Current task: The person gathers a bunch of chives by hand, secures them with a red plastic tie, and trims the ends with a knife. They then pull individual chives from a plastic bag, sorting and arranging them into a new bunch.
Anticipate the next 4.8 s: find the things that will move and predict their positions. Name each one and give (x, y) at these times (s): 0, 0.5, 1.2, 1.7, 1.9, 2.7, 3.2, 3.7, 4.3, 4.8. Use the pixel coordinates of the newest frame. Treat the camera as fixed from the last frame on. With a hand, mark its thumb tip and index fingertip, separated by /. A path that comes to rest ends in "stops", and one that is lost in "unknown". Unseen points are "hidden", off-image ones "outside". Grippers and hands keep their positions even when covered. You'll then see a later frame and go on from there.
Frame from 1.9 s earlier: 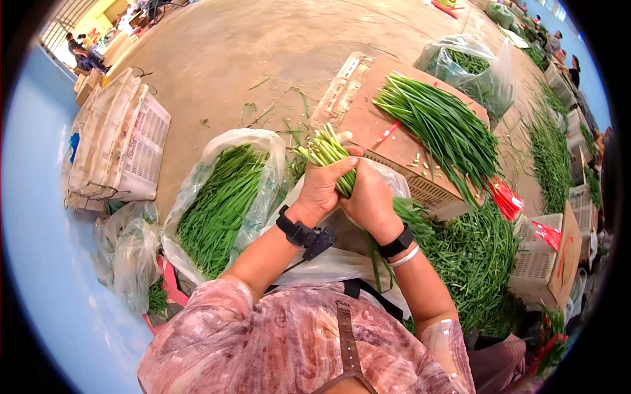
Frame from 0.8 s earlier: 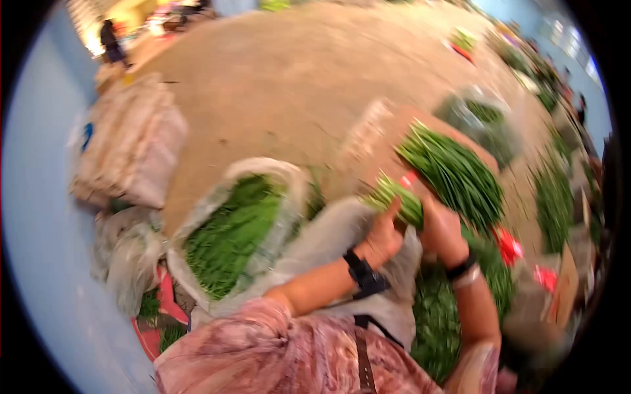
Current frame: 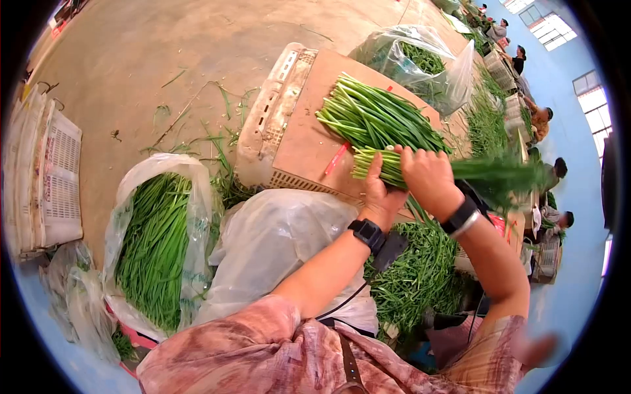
large bundle of chives: (380, 118) (380, 118) (410, 137) (405, 142) (404, 135) (404, 146) (405, 151) (409, 149) (417, 147) (429, 153)
handful of chives: (439, 171) (446, 137) (402, 107) hidden hidden hidden hidden hidden hidden hidden
red plastic tie: (338, 158) (338, 158) (338, 158) (338, 158) (338, 158) (338, 158) (338, 158) (346, 152) (372, 118) (374, 113)
left hand: (375, 151)/(395, 146) (423, 101)/(430, 104) (357, 117)/(387, 92) (355, 114)/(375, 93) (363, 109)/(376, 94) (371, 113)/(383, 97) (355, 134)/(367, 111) (355, 133)/(369, 107) (348, 134)/(361, 114) (363, 144)/(371, 126)
right hand: (414, 166)/(411, 154) (447, 133)/(442, 112) (384, 110)/(384, 104) (393, 115)/(396, 92) (391, 88)/(382, 75) (372, 103)/(364, 98) (383, 105)/(374, 87) (344, 180)/(344, 170) (370, 135)/(371, 132) (379, 116)/(383, 119)

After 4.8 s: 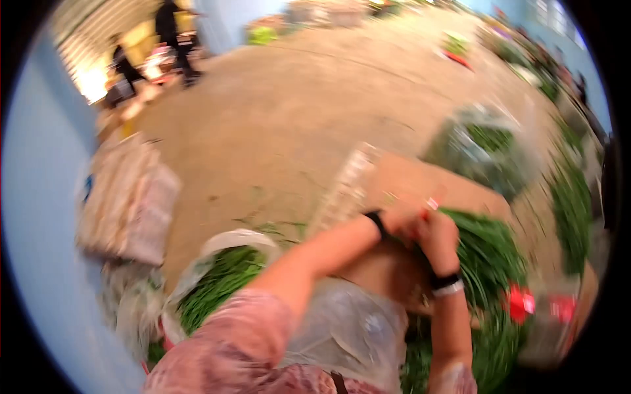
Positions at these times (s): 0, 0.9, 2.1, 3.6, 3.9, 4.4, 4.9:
large bundle of chives: (473, 251) (453, 241) (460, 254) (470, 252) (469, 252) (468, 254) (455, 245)
red plastic tie: (426, 213) (419, 216) (421, 219) (422, 237) (422, 246) (426, 222) (410, 271)
left hand: (412, 245)/(422, 226) (407, 243)/(420, 212) (407, 250)/(412, 224) (410, 255)/(417, 222) (421, 228)/(428, 225) (421, 215)/(423, 221) (420, 207)/(420, 214)
right hand: (421, 219)/(427, 221) (425, 180)/(425, 181) (421, 215)/(421, 216) (423, 225)/(425, 226) (424, 226)/(424, 224) (412, 239)/(427, 226) (410, 241)/(410, 214)

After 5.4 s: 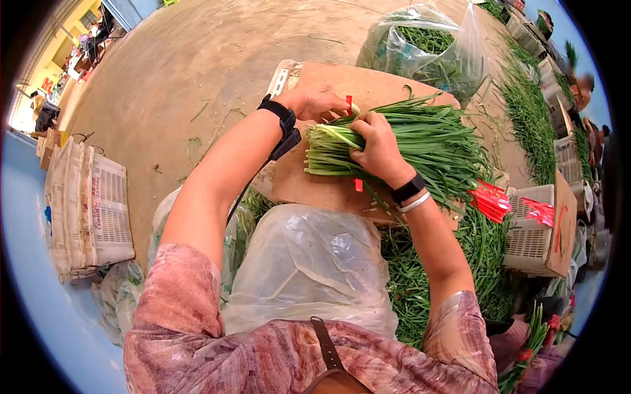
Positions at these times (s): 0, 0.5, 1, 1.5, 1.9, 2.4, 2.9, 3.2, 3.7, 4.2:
large bundle of chives: (409, 148) (409, 148) (402, 146) (387, 135) (388, 154) (403, 150) (409, 146) (414, 143) (427, 146) (418, 153)
small bunch of chives: (370, 138) (398, 127) (495, 57) (329, 90) (322, 100) (333, 92) stops
red plastic tie: (350, 106) (356, 192) (356, 192) (356, 192) (356, 192) (356, 183) (357, 155) (360, 156) (366, 130) (361, 157)
left hand: (349, 108)/(355, 114) (365, 123)/(354, 125) (374, 147)/(360, 128) (364, 142)/(363, 118) (373, 143)/(357, 122) (361, 130)/(359, 122) (349, 123)/(355, 119) (362, 119)/(360, 115) (358, 108)/(357, 117) (353, 135)/(354, 137)
right hand: (354, 147)/(353, 131) (391, 107)/(391, 107) outside (286, 111)/(284, 98) (323, 88)/(322, 75) (357, 179)/(353, 172) (362, 150)/(361, 148) (364, 152)/(362, 151) (365, 137)/(368, 136) (360, 139)/(362, 138)

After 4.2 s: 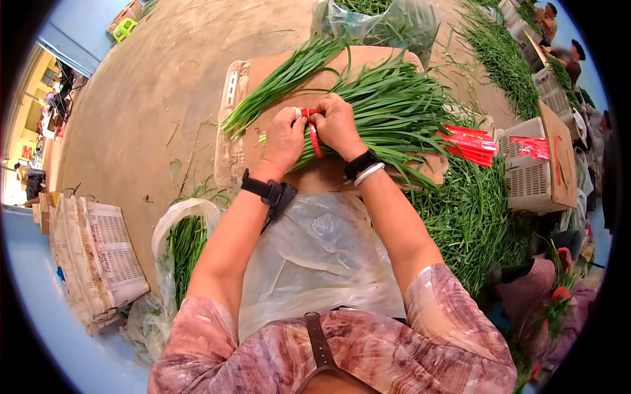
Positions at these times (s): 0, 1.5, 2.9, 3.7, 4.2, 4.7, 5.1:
large bundle of chives: (370, 113) (374, 112) (380, 117) (385, 112) (388, 118) (381, 125) (393, 121)
red plastic tie: (313, 133) (312, 134) (313, 145) (327, 155) (320, 161) (319, 159) (325, 155)
left hand: (303, 114)/(305, 116) (311, 121)/(309, 118) (299, 121)/(301, 125) (327, 156)/(325, 153) (317, 160)/(317, 144) (315, 158)/(318, 150) (309, 138)/(313, 139)
right hand: (313, 116)/(315, 115) (311, 111)/(313, 110) (312, 133)/(315, 132) (316, 112)/(321, 114) (325, 145)/(328, 123) (324, 144)/(329, 136) (332, 144)/(338, 135)

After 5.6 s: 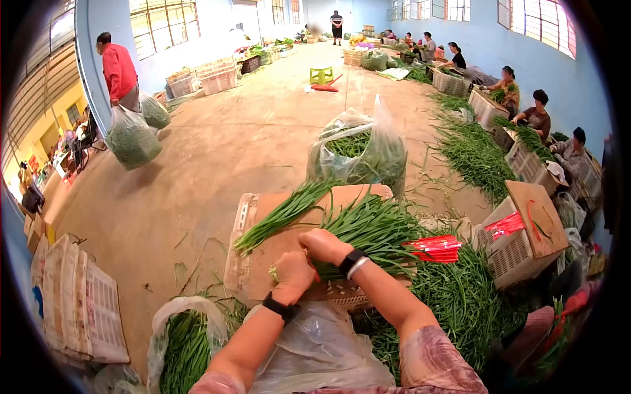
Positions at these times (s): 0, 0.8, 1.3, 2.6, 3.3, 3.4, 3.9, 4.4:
large bundle of chives: (357, 236) (354, 239) (358, 234) (334, 267) (329, 261) (326, 260) (307, 261) (297, 265)
red plastic tie: (314, 268) (304, 257) (309, 265) hidden hidden hidden hidden hidden
large knife: hidden hidden hidden hidden hidden hidden (433, 344) (427, 327)
left hand: (310, 265)/(306, 265) (301, 245)/(301, 243) (300, 260)/(298, 255) (358, 277)/(371, 238) (367, 294)/(373, 243) (360, 292)/(372, 242) (357, 288)/(365, 247) (355, 278)/(359, 260)
right hand: (308, 251)/(306, 247) (305, 266)/(308, 257) (310, 254)/(309, 249) (389, 324)/(381, 320) (396, 356)/(401, 359) (396, 355)/(402, 359) (432, 356)/(428, 362) (417, 362)/(418, 359)

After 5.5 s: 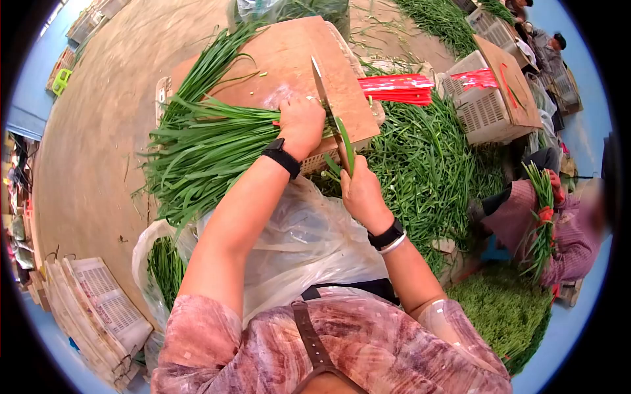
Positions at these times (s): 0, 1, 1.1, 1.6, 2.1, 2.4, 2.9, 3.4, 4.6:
large bundle of chives: (227, 143) (232, 134) (232, 132) (229, 131) (200, 145) (203, 151) (107, 333) (194, 384) outside
red plastic tie: (276, 124) (270, 116) (270, 117) (276, 120) (282, 124) (285, 126) hidden (163, 387) hidden
large knife: (330, 116) (329, 112) (333, 123) (397, 121) hidden hidden hidden hidden hidden
left hand: (310, 116)/(310, 108) (310, 133)/(306, 105) (310, 133)/(305, 104) (310, 132)/(305, 104) (300, 159)/(281, 83) (275, 144)/(263, 103) unknown
right hand: (343, 174)/(352, 165) (337, 161)/(346, 155) (341, 172)/(349, 167) (386, 157)/(390, 158) (386, 208)/(398, 199) (361, 185)/(363, 170) (232, 70)/(225, 43) (185, 385)/(161, 355) (189, 335)/(185, 319)

